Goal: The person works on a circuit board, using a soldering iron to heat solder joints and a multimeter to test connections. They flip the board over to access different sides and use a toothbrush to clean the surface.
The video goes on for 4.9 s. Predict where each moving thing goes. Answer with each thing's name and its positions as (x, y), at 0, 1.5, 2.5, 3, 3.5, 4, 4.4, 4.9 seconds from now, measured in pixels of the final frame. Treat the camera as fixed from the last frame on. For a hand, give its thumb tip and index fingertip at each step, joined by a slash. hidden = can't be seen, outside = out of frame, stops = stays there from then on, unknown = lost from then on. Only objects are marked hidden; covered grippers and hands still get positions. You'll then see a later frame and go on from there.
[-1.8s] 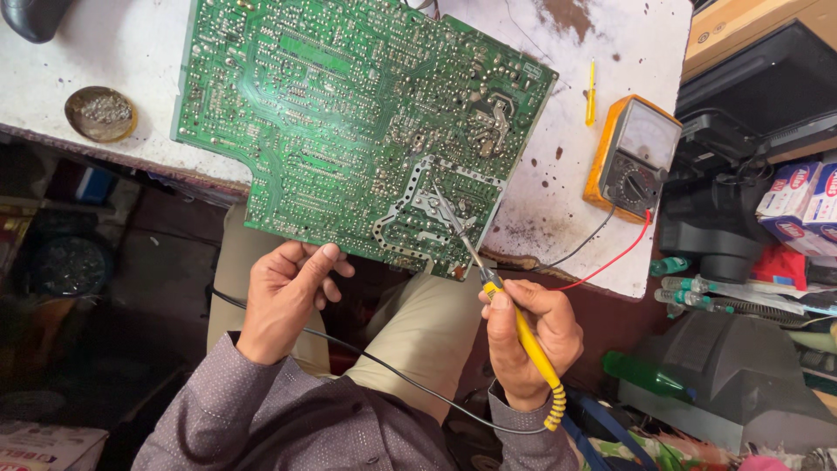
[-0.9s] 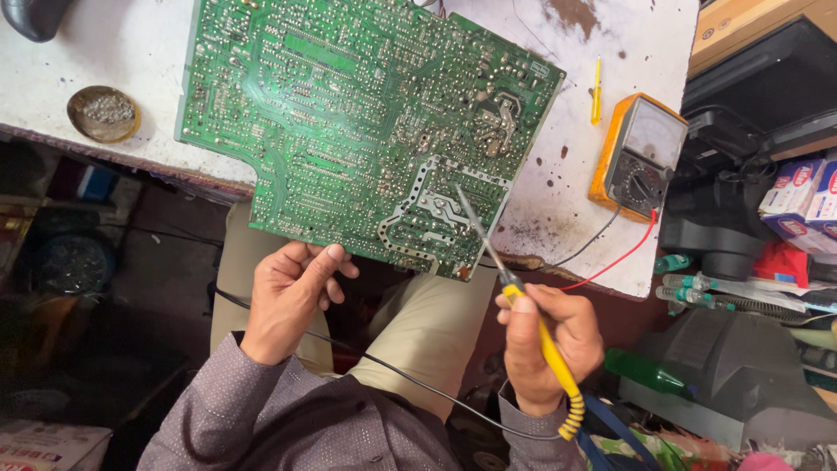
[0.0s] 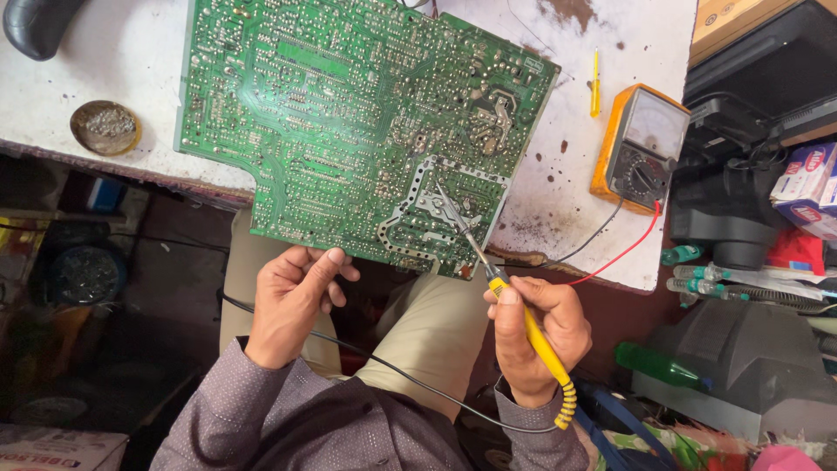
yellow soldering iron: (510, 305) (635, 324) (614, 330) (671, 347) (623, 333) (609, 324) (609, 323) (614, 319)
left hand: (333, 255)/(344, 263) (323, 258)/(332, 268) (319, 259)/(330, 270) (392, 384)/(391, 355) (365, 388)/(377, 374) (360, 380)/(375, 363) stops
right hand: (510, 291)/(518, 286) (648, 320)/(646, 311) (617, 323)/(631, 310) (677, 350)/(681, 333) (632, 320)/(628, 319) (617, 307)/(609, 311) (618, 306)/(608, 309) (637, 313)/(621, 316)

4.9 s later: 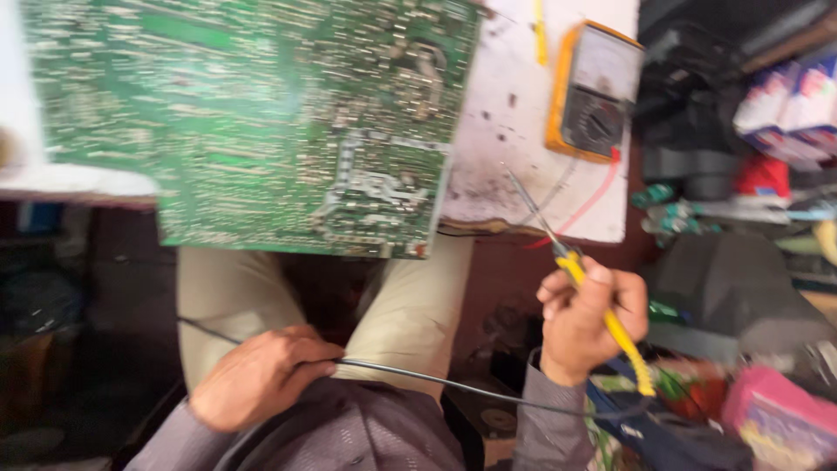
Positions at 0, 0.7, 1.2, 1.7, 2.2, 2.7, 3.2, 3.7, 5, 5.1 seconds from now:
yellow soldering iron: (579, 275) (505, 261) (505, 261) (508, 258) (508, 258) (509, 264) (494, 274) (479, 285) (535, 263) (531, 263)
left hand: (331, 369)/(341, 351) (329, 320)/(326, 297) (314, 292)/(321, 280) (308, 285)/(318, 277) (302, 278)/(313, 272) (297, 277)/(308, 270) (291, 277)/(301, 271) (290, 277)/(300, 270) (312, 272)/(321, 267) (314, 271)/(324, 266)
right hand: (601, 266)/(586, 270) (526, 250)/(512, 253) (525, 248)/(510, 249) (526, 246)/(513, 245) (526, 247)/(515, 246) (528, 254)/(518, 252) (506, 264)/(503, 258) (485, 278)/(492, 269) (559, 264)/(546, 255) (556, 260)/(540, 256)

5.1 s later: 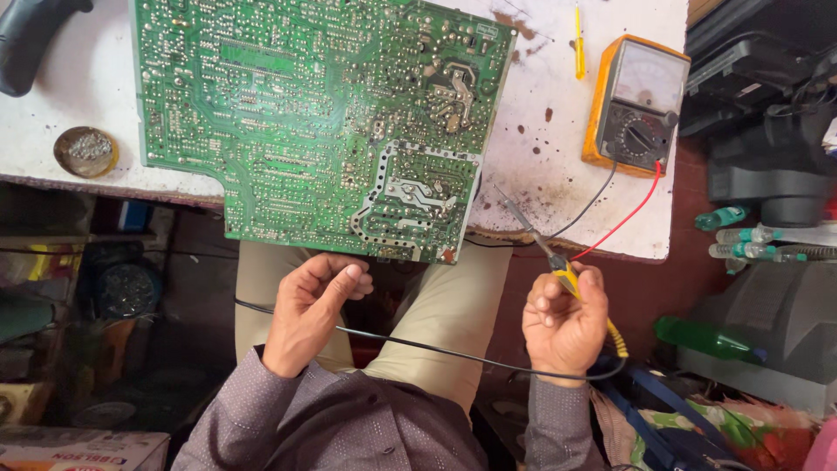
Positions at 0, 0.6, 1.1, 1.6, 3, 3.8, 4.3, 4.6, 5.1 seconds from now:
yellow soldering iron: (566, 277) (526, 271) (524, 273) (523, 274) (566, 287) (536, 279) (541, 277) (634, 305) (623, 297)
left hand: (352, 272)/(363, 268) (339, 255)/(351, 263) (336, 253)/(346, 261) (336, 252)/(345, 260) (334, 255)/(344, 262) (333, 254)/(342, 265) (328, 256)/(340, 263) (323, 257)/(337, 263) (324, 259)/(333, 265)
right hand: (593, 275)/(576, 270) (544, 270)/(536, 264) (540, 269)/(533, 265) (539, 273)/(533, 266) (589, 283)/(566, 279) (557, 279)/(545, 272) (564, 277)/(554, 270) (645, 292)/(639, 301) (629, 278)/(625, 285)

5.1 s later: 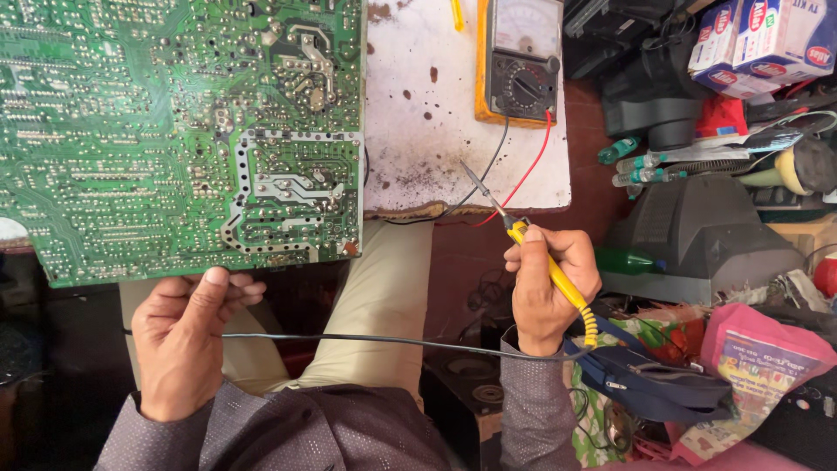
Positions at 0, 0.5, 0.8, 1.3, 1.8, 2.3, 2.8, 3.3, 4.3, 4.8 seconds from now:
yellow soldering iron: (534, 250) (530, 262) (467, 252) (453, 248) (454, 248) (452, 249) (478, 244) (472, 242) outside hidden
green circuit board: (144, 128) (143, 118) (146, 116) (146, 116) (146, 117) (146, 117) (149, 118) (142, 117) (124, 124) (124, 124)
left hand: (212, 276)/(226, 279) (223, 272)/(235, 276) (224, 270)/(233, 276) (224, 270)/(235, 274) (224, 270)/(235, 274) (225, 270)/(235, 274) (221, 270)/(232, 276) (224, 274)/(236, 273) outside unknown
right hand: (536, 231)/(533, 238) (544, 249)/(537, 255) (486, 243)/(480, 247) (474, 240)/(466, 240) (473, 238)/(465, 242) (471, 239)/(463, 243) (507, 237)/(485, 240) (490, 242)/(472, 235) (205, 355)/(233, 337) (133, 216)/(149, 172)

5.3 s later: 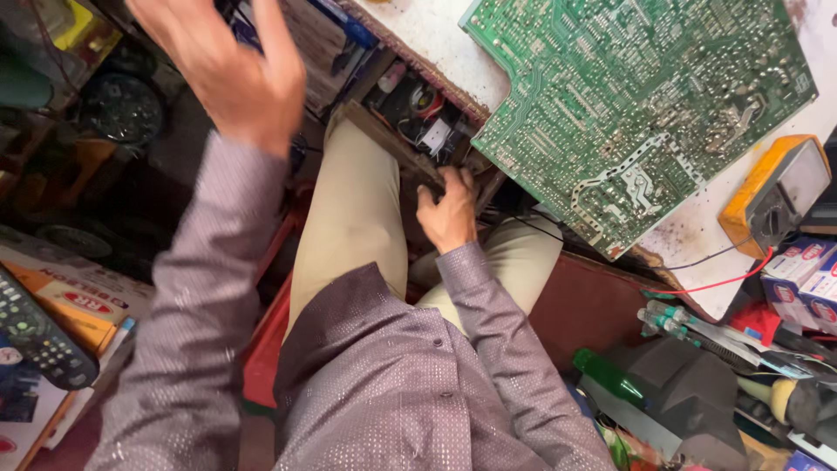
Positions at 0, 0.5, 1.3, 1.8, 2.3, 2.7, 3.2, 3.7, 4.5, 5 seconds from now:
green circuit board: (625, 92) (625, 92) (625, 92) (625, 92) (625, 92) (625, 92) (607, 86) stops
orange toothbrush: hidden hidden hidden (384, 124) (491, 262) (622, 259) (653, 227) (657, 235) (669, 205) (664, 199)
left hand: outside (406, 188)/(393, 166) (435, 192)/(404, 169) (453, 167)/(460, 158) (474, 91)/(501, 89) (479, 145)/(468, 129) (511, 189)/(516, 196) (506, 188)/(510, 203) (512, 193)/(521, 194) (510, 194)/(518, 195)
right hand: (414, 173)/(433, 153) (426, 206)/(439, 163) (379, 117)/(377, 113) (391, 124)/(377, 85) (487, 272)/(486, 249) (618, 276)/(625, 266) (642, 235)/(646, 238) (639, 247)/(645, 257) (652, 218)/(654, 232) (642, 214)/(644, 229)

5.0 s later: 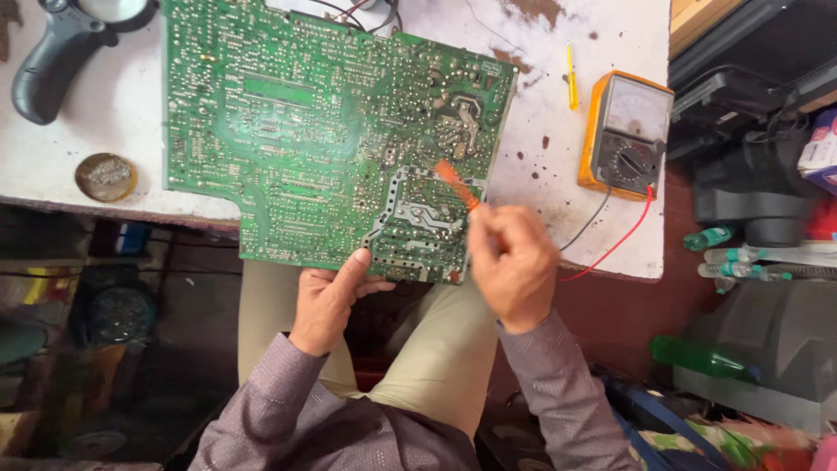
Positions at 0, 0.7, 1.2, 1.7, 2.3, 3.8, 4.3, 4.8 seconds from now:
orange toothbrush: (471, 201) (419, 222) (401, 234) (382, 234) (445, 231) (438, 246) (511, 215) (494, 239)
left hand: (360, 257)/(377, 252) (362, 257)/(378, 255) (368, 255)/(383, 252) (371, 256)/(387, 253) (366, 259)/(382, 252) (358, 264)/(375, 267) stops
right hand: (460, 225)/(469, 237) (427, 226)/(438, 235) (409, 244)/(420, 247) (392, 242)/(402, 243) (447, 237)/(455, 233) (446, 253)/(456, 256) (503, 226)/(510, 238) (497, 247)/(507, 248)

